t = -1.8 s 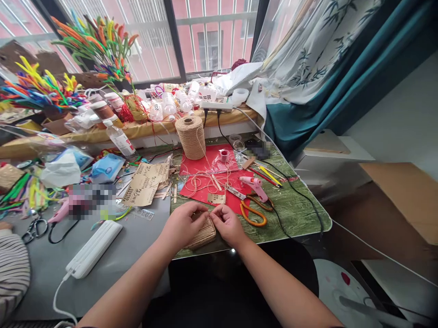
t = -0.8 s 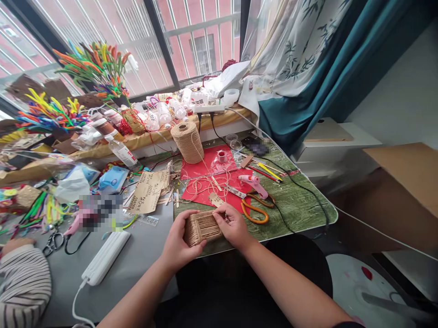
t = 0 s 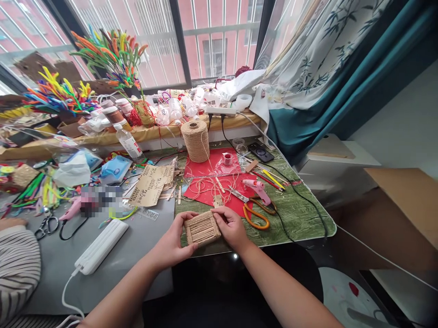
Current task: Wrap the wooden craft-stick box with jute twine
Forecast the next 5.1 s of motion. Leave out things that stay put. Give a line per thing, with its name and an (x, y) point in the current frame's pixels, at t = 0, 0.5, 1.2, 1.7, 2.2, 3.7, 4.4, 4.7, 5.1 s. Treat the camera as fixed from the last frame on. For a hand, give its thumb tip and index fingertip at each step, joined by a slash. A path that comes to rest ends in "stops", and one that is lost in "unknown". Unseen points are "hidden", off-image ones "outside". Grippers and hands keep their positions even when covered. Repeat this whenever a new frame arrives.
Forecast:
twine-wrapped craft-stick box: (203, 230) (211, 224) (201, 232) (208, 231) (209, 229) (197, 227) (200, 231) (202, 229) (208, 229)
left hand: (198, 241)/(194, 219) (218, 236)/(212, 211) (199, 245)/(190, 221) (215, 249)/(211, 212) (215, 244)/(211, 216) (194, 247)/(191, 233) (197, 250)/(195, 224) (197, 245)/(196, 218) (213, 241)/(211, 210)
right hand: (216, 214)/(211, 212) (217, 215)/(215, 215) (217, 218)/(215, 219) (217, 218)/(217, 220) (219, 220)/(218, 221) (211, 226)/(205, 221) (217, 220)/(209, 216) (217, 216)/(210, 212) (216, 216)/(210, 212)

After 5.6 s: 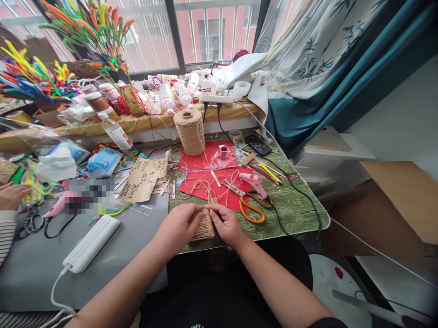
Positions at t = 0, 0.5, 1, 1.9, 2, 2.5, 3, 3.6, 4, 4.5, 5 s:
twine-wrapped craft-stick box: (204, 227) (201, 220) (198, 226) (188, 224) (190, 224) (199, 222) (193, 224) (194, 228) (203, 231) (205, 229) (203, 232)
small printed cardboard scrap: (210, 204) (210, 204) (210, 204) (210, 204) (210, 204) (210, 204) (210, 204) (210, 204) (210, 204) (210, 204) (224, 197)
left hand: (204, 216)/(205, 213) (204, 233)/(196, 205) (197, 241)/(186, 212) (186, 236)/(185, 204) (194, 240)/(192, 201) (201, 235)/(194, 205) (194, 236)/(180, 210) (192, 241)/(182, 218) (206, 243)/(208, 211) (209, 237)/(211, 207) (207, 240)/(208, 211)
right hand: (212, 214)/(205, 208) (213, 212)/(212, 213) (212, 215)/(215, 218) (205, 215)/(201, 209) (205, 215)/(201, 209) (213, 211)/(212, 212) (210, 213)/(211, 214) (209, 215)/(211, 218) (208, 215)/(210, 217) (228, 203)/(224, 202) (229, 186)/(229, 187)

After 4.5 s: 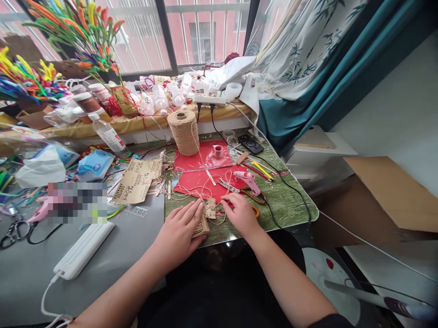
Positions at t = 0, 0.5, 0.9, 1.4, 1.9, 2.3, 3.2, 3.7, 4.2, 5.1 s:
twine-wrapped craft-stick box: (202, 226) (200, 229) (200, 228) (199, 226) (199, 224) (201, 220) (206, 219) (206, 220) (209, 216) (200, 219)
small printed cardboard scrap: (211, 209) (219, 195) (205, 144) stops
left hand: (205, 234)/(207, 204) (204, 236)/(204, 208) (203, 236)/(203, 208) (202, 235)/(200, 205) (198, 236)/(186, 209) (196, 233)/(184, 209) (210, 231)/(206, 202) (208, 231)/(204, 206) (216, 225)/(209, 201) (195, 232)/(187, 210)
right hand: (223, 200)/(219, 199) (224, 184)/(224, 184) (209, 211)/(201, 201) (207, 217)/(208, 219) (210, 215)/(210, 215) (214, 205)/(216, 208) (216, 209)/(215, 210) (215, 208)/(212, 208) stops

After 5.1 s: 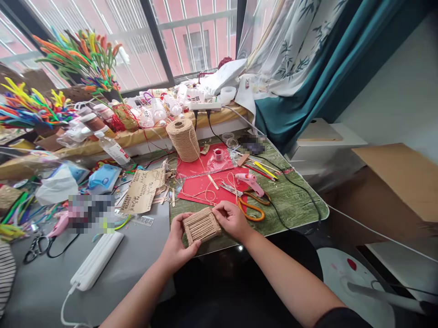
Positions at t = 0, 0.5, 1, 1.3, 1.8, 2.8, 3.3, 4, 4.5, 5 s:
twine-wrapped craft-stick box: (203, 226) (212, 223) (212, 225) (212, 222) (206, 223) (204, 227) (204, 227) (203, 223) (198, 227) (202, 226)
left hand: (199, 239)/(190, 217) (220, 236)/(209, 201) (218, 231)/(219, 219) (221, 235)/(213, 204) (209, 235)/(193, 210) (197, 218)/(201, 213) (196, 217)/(200, 214) (207, 232)/(198, 204) (194, 240)/(185, 217) (208, 238)/(200, 207)

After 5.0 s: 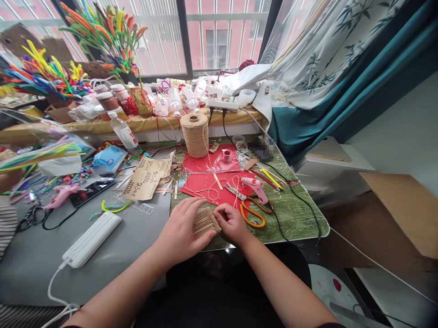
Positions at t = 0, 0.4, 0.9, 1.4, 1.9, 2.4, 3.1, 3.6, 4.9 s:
left hand: (211, 236)/(208, 204) (216, 232)/(213, 204) (202, 236)/(196, 210) (194, 236)/(190, 217) (196, 217)/(201, 214) (217, 236)/(211, 204) (200, 241)/(193, 211) (201, 246)/(195, 215) (214, 229)/(205, 202)
right hand: (215, 215)/(214, 216) (216, 214)/(216, 216) (220, 212)/(219, 213) (216, 214)/(215, 215) (216, 214)/(215, 215) (216, 214)/(215, 215) (221, 210)/(221, 211) (220, 211)/(219, 213) (220, 213)/(219, 214)

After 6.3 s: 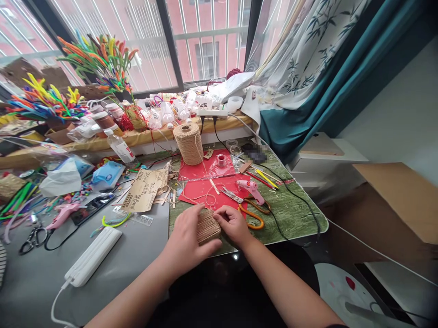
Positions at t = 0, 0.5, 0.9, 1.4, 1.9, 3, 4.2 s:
twine-wrapped craft-stick box: (207, 226) (207, 227) (208, 229) (208, 228) (214, 224) (206, 224) (212, 218)
left hand: (213, 237)/(205, 208) (205, 237)/(196, 210) (205, 245)/(192, 217) (209, 240)/(197, 213) (219, 235)/(216, 208) (204, 229)/(199, 204) (216, 228)/(208, 202)

